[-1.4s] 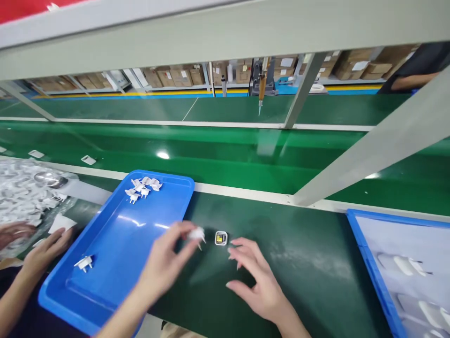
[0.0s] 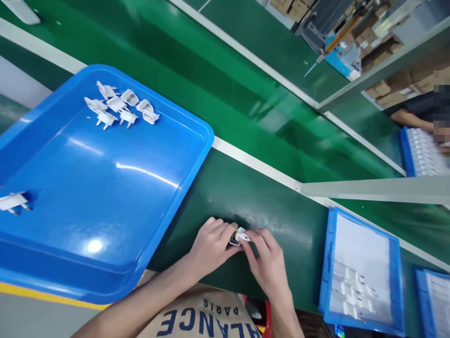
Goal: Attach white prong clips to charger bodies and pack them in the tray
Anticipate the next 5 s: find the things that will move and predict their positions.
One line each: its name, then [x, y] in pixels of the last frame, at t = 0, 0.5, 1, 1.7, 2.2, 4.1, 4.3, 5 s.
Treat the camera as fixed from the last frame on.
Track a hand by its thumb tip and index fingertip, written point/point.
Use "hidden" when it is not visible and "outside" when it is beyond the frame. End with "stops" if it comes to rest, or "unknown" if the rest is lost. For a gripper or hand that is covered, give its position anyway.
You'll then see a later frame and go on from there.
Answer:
white charger body: [235, 238] [234, 238] [236, 239] [364, 268] hidden hidden hidden hidden
white prong clip: [243, 236] [237, 236] [238, 236] [371, 271] hidden hidden hidden hidden
white charger body: [21, 10] [21, 10] [21, 10] [21, 10] [21, 10] hidden [247, 217] [247, 239]
white prong clip: [13, 202] [13, 202] [13, 202] [13, 202] [13, 202] [228, 192] [239, 191] [266, 245]
right hand: [245, 239]/[241, 235] [243, 239]/[235, 240] [241, 238]/[233, 240] [362, 250]/[361, 261] [279, 228]/[278, 222] [300, 220]/[285, 207] [299, 219]/[286, 204] [264, 248]/[263, 237]

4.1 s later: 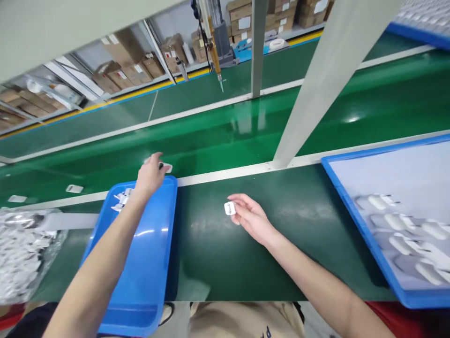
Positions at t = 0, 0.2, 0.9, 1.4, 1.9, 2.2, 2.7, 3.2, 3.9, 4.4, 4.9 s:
white charger body: hidden [228, 223] [221, 241] [217, 241] [216, 239] [218, 239] [218, 241] [217, 241] [218, 241] [222, 246] [222, 262]
white prong clip: [230, 208] [238, 202] [264, 240] [264, 245] [266, 246] [266, 246] [264, 250] [264, 249] [263, 248] [260, 241] [253, 236]
right hand: [233, 204]/[229, 199] [234, 203]/[233, 196] [243, 243]/[239, 233] [238, 244]/[236, 241] [234, 244]/[236, 243] [231, 242]/[242, 249] [234, 247]/[240, 250] [234, 246]/[240, 249] [231, 243]/[241, 251] [231, 243]/[240, 246] [234, 280]/[232, 249]

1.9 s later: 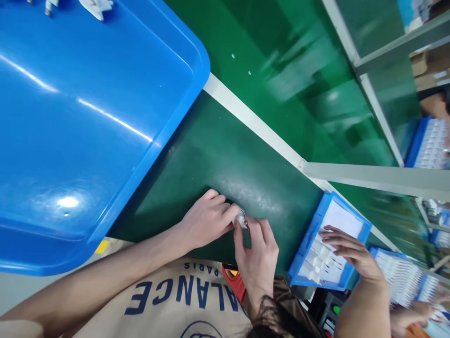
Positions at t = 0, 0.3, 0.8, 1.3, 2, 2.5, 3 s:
white charger body: [238, 218] [238, 218] [237, 218] [237, 219] [236, 219] [236, 223] [239, 241]
left hand: [235, 214]/[232, 216] [238, 218]/[241, 207] [242, 223]/[238, 210] [243, 223]/[238, 210] [241, 222]/[239, 210] [240, 224]/[238, 210] [246, 252]/[227, 239]
right hand: [241, 223]/[239, 220] [239, 220]/[240, 227] [243, 229]/[244, 231] [242, 226]/[242, 229] [240, 221]/[241, 230] [237, 220]/[239, 222] [238, 268]/[254, 240]

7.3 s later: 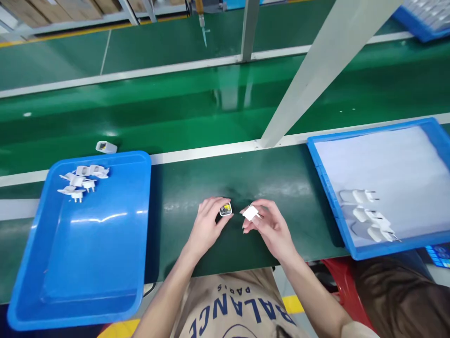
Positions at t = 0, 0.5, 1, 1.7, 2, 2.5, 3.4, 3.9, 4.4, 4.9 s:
white charger body: [226, 209] [202, 233] [199, 234] [200, 236] [203, 232] [341, 176] hidden hidden hidden hidden
white prong clip: [250, 213] [209, 231] [195, 235] [202, 234] [208, 229] [349, 173] hidden hidden hidden hidden
white charger body: [106, 147] [106, 147] [106, 147] [106, 147] [106, 147] [106, 147] [202, 138] [224, 195] [228, 193] [210, 209]
white prong clip: hidden hidden hidden hidden hidden hidden [44, 205] [101, 193] [238, 179] [237, 194]
left hand: [229, 211]/[231, 201] [207, 233]/[204, 226] [205, 234]/[203, 229] [204, 234]/[204, 229] [207, 236]/[203, 222] [201, 236]/[203, 223] [70, 204]/[61, 198] [110, 195]/[102, 193] [231, 204]/[218, 182] [213, 211]/[210, 203]
right hand: [253, 217]/[252, 204] [207, 233]/[201, 228] [198, 234]/[195, 234] [209, 231]/[200, 235] [207, 230]/[207, 230] [327, 158]/[347, 167] [181, 141]/[184, 139] [221, 202]/[213, 182] [240, 181]/[235, 175] [237, 190]/[231, 187]

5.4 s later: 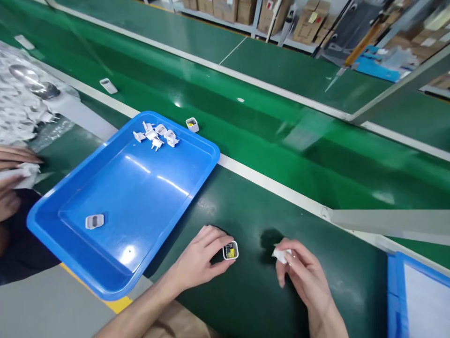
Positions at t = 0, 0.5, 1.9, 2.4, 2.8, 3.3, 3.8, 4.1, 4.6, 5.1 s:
white charger body: [231, 251] [232, 259] [229, 260] outside hidden hidden hidden hidden hidden hidden
white prong clip: [282, 254] [259, 267] [232, 261] outside hidden hidden hidden hidden hidden hidden
white charger body: [192, 124] [192, 124] [192, 124] [192, 124] [192, 124] [252, 174] [242, 264] [245, 266] [239, 273] [240, 277]
white prong clip: [94, 222] [94, 222] [94, 222] [94, 222] [94, 222] [153, 259] [225, 304] [270, 298] [242, 278] [250, 286]
left hand: [231, 255]/[234, 241] [234, 261]/[233, 250] [235, 263]/[233, 258] unknown
right hand: [286, 251]/[277, 250] [253, 262]/[252, 259] [227, 261]/[231, 262] outside outside [254, 170]/[254, 169] [234, 304]/[221, 284] [262, 299]/[260, 292] [248, 280]/[244, 269] [249, 291]/[247, 286]

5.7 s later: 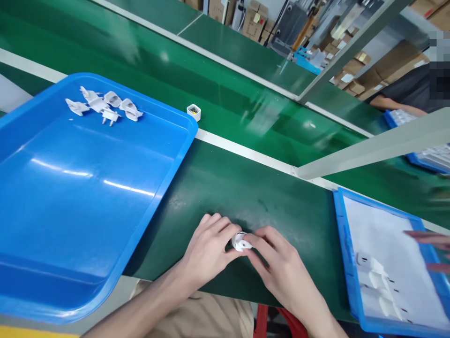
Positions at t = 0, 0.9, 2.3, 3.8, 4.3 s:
white charger body: [238, 240] [244, 237] [239, 240] [408, 242] hidden
white prong clip: [243, 244] [257, 271] [243, 240] [440, 264] hidden
left hand: [247, 243]/[238, 237] [252, 272]/[253, 269] [240, 242]/[240, 235] [211, 251]/[214, 238] [110, 237]/[125, 215]
right hand: [250, 246]/[242, 242] [264, 264]/[258, 258] [258, 243]/[242, 245] [377, 219]/[376, 222] [279, 136]/[282, 140]

